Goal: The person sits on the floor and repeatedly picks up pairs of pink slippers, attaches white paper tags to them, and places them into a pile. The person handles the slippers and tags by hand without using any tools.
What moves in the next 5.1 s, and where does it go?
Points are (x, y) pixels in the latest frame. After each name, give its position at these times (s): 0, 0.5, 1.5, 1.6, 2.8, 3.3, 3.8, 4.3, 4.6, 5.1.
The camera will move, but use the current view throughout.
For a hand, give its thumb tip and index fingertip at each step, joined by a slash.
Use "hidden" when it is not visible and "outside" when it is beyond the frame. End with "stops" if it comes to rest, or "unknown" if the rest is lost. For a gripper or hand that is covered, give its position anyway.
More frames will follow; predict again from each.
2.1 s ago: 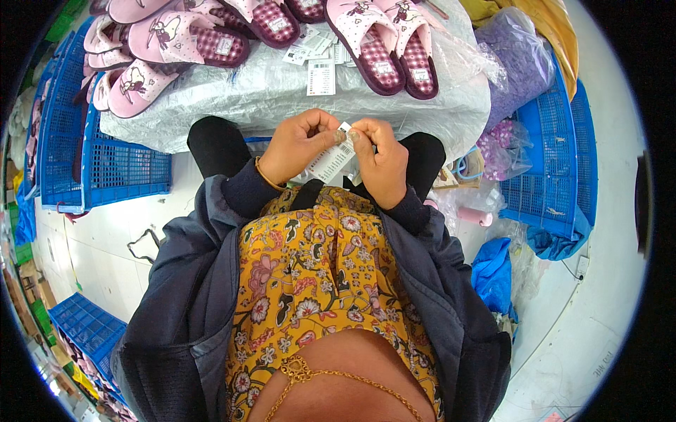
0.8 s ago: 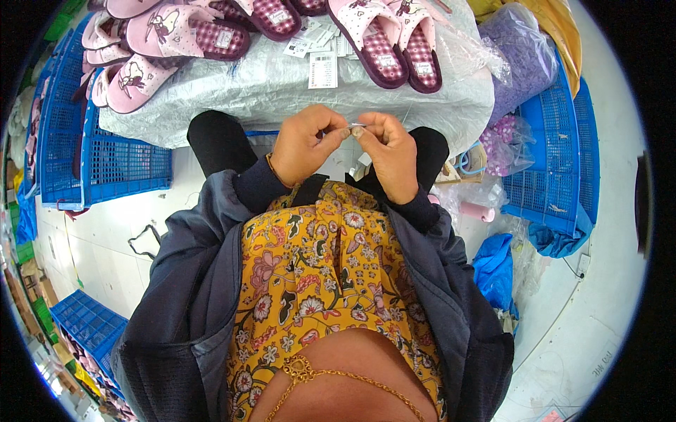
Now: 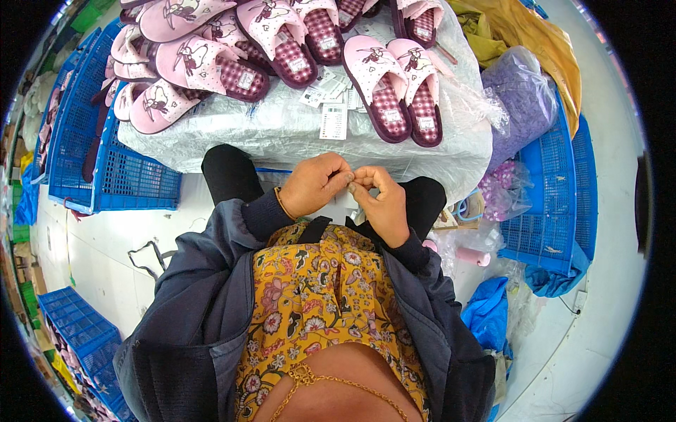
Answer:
white barcode tag: (338, 197) (346, 191) (378, 213) (378, 213) (371, 201) (363, 194) (367, 188) (365, 183) (361, 171) (359, 171)
long pink and white tag: hidden hidden hidden hidden hidden hidden (363, 66) (369, 122) (371, 131) (369, 144)
thin clear plastic tag loop: (352, 181) (363, 180) (387, 186) (387, 186) (386, 184) (384, 184) (384, 185) (392, 147) (393, 150) (394, 152)
pair of pink slippers with plaid insoles: (394, 89) (394, 89) (443, 88) (442, 89) (432, 87) stops
left hand: (347, 177)/(344, 175) (339, 134)/(335, 119) (445, 64)/(451, 63) (443, 65)/(451, 65) (369, 66)/(371, 52) (368, 58)/(362, 54) (347, 52)/(345, 47) (342, 112)/(336, 111) (341, 120)/(337, 119) (339, 135)/(339, 130)
right hand: (351, 186)/(355, 177) (365, 183)/(368, 177) (390, 189)/(393, 184) (390, 189)/(393, 185) (385, 188)/(385, 186) (384, 188)/(383, 186) (384, 185)/(385, 184) (394, 151)/(395, 136) (393, 152)/(391, 141) (396, 156)/(395, 147)

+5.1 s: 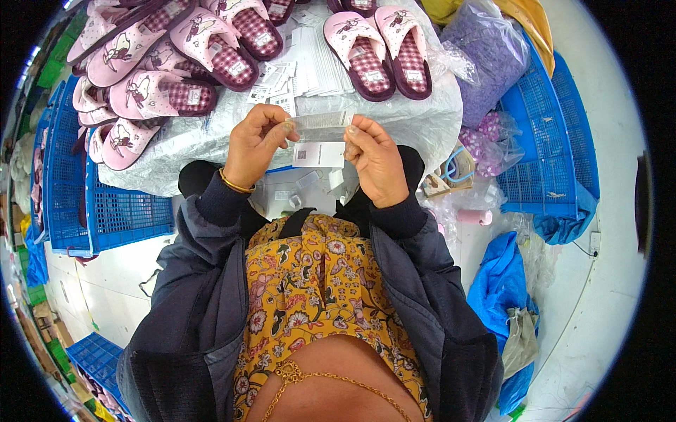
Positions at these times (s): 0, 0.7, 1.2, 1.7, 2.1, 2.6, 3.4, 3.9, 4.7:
white barcode tag: (318, 155) (321, 155) (331, 185) (320, 191) (314, 190) (333, 189) (312, 181) (320, 187) (329, 188)
long pink and white tag: (320, 127) (320, 136) (317, 154) (302, 191) (305, 166) (308, 177) (290, 174) hidden hidden
small square white tag: hidden hidden hidden hidden (257, 96) (261, 93) (303, 140) (307, 144) (316, 152)
thin clear plastic tag loop: (350, 128) (346, 130) (342, 144) (323, 163) (323, 158) (323, 156) hidden hidden hidden
left hand: (287, 125)/(286, 120) (290, 151)/(292, 143) (285, 170)/(290, 167) (317, 160)/(313, 159) (293, 134)/(287, 127) (260, 101)/(260, 93) (290, 130)/(296, 139) (296, 135)/(301, 145) (304, 147)/(307, 147)
right hand: (352, 131)/(350, 122) (353, 137)/(348, 127) (343, 152)/(341, 144) (327, 169)/(327, 159) (324, 161)/(324, 149) (325, 158)/(325, 149) (304, 150)/(310, 129) (309, 157)/(315, 127) (313, 159)/(316, 147)

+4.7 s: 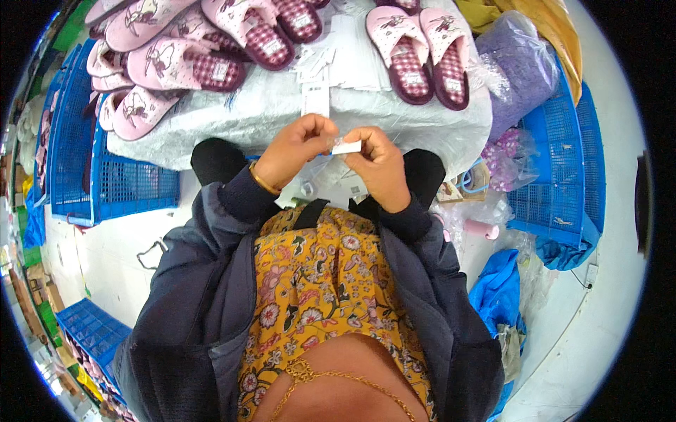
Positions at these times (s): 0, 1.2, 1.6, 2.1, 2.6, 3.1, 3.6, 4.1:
white barcode tag: (354, 187) (454, 178) (478, 116) (430, 139) (433, 134) (432, 131) stops
long pink and white tag: hidden (451, 164) (479, 111) hidden hidden hidden hidden hidden
small square white tag: (346, 148) hidden hidden (429, 110) (429, 113) (428, 111) (427, 101) (430, 89)
thin clear plastic tag loop: hidden (476, 155) (470, 64) (431, 67) (423, 69) (419, 66) (419, 60) (423, 47)
left hand: (333, 141)/(335, 141) (425, 48)/(455, 51) (438, 54)/(441, 47) (421, 49)/(425, 47) (411, 50)/(422, 49) (412, 52)/(423, 50) (413, 54)/(419, 50) (416, 43)/(426, 37)
right hand: (341, 154)/(345, 142) (470, 151)/(474, 145) (476, 67)/(470, 66) (432, 69)/(434, 64) (423, 71)/(432, 65) (421, 69)/(430, 65) (420, 65)/(429, 62) (421, 52)/(422, 50)

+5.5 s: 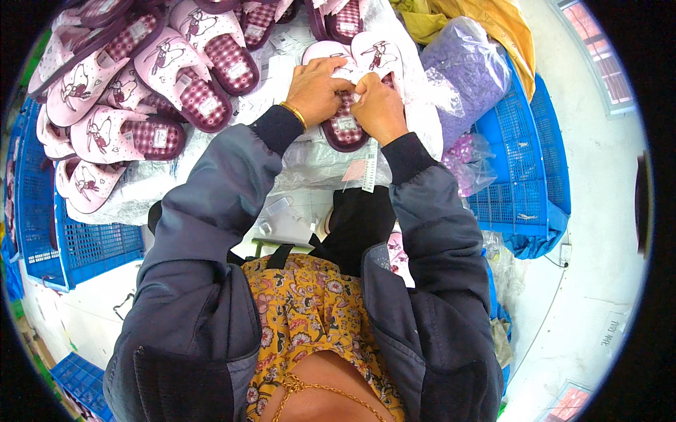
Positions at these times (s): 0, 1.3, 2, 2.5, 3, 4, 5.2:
white barcode tag: (371, 167) (371, 167) (371, 167) (371, 167) (371, 161) (372, 148) (372, 135)
long pink and white tag: (355, 170) (355, 170) (355, 170) (355, 170) (368, 164) (367, 146) (358, 121)
thin clear plastic tag loop: hidden hidden hidden hidden hidden (376, 110) (379, 96)
left hand: (335, 96)/(351, 89) (344, 97)/(352, 91) (344, 89)/(350, 80) (338, 80)/(335, 71) (326, 54)/(326, 59) (360, 71)/(361, 68) (369, 98)/(379, 91)
right hand: (359, 101)/(362, 90) (362, 98)/(365, 90) (358, 99)/(365, 88) (367, 152)/(384, 132) (387, 158)/(386, 138) (384, 117)/(389, 116) (384, 103)/(388, 99)

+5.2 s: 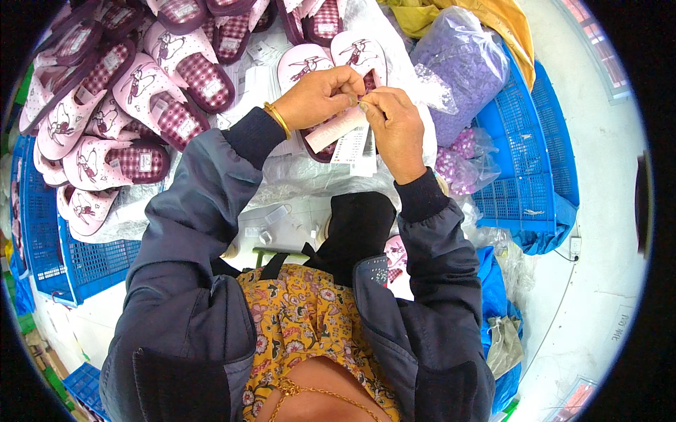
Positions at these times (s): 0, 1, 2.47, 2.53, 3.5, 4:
white barcode tag: (352, 145) (355, 169) (423, 125) (419, 128) outside outside
long pink and white tag: (336, 130) (331, 146) (387, 95) (383, 101) (481, 251) hidden
thin clear plastic tag loop: (359, 100) (385, 102) hidden hidden hidden hidden
pair of pink slippers with plaid insoles: (335, 87) (335, 87) (359, 33) (361, 40) (445, 164) hidden
left hand: (349, 102)/(359, 95) (311, 135)/(319, 126) (319, 138)/(317, 111) (342, 134)/(341, 103) (312, 136)/(303, 115) (298, 147)/(297, 140)
right hand: (364, 107)/(369, 103) (383, 102)/(393, 87) (395, 21)/(396, 30) (395, 24)/(391, 32) (471, 158)/(472, 160) unknown

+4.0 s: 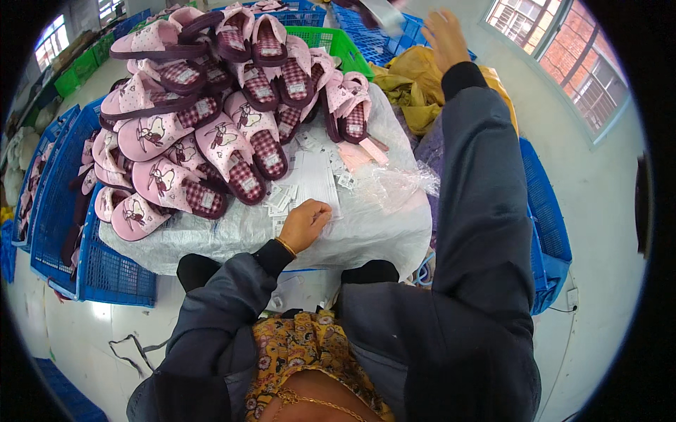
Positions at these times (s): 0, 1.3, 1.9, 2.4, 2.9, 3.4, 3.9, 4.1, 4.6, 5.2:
pair of pink slippers with plaid insoles: (251, 37) (243, 34) (302, 143) (289, 196) (294, 190) stops
thin clear plastic tag loop: hidden hidden hidden hidden hidden hidden (326, 255) (300, 288) (331, 269) (359, 250)
left hand: (326, 216)/(325, 211) (333, 221)/(335, 218) (331, 229)/(329, 216) (257, 232)/(258, 222) (245, 223)/(246, 215) (299, 213)/(304, 206) (364, 219)/(373, 212) (362, 219)/(370, 211) (421, 253)/(425, 251) (352, 138)/(343, 148)
right hand: (424, 25)/(425, 17) (260, 22)/(266, 15) (325, 136)/(327, 113) (286, 191)/(298, 164) (358, 222)/(361, 210) (336, 249)/(334, 240) (326, 265)/(325, 258) (311, 294)/(306, 286) (377, 254)/(369, 245) (359, 254)/(349, 253)

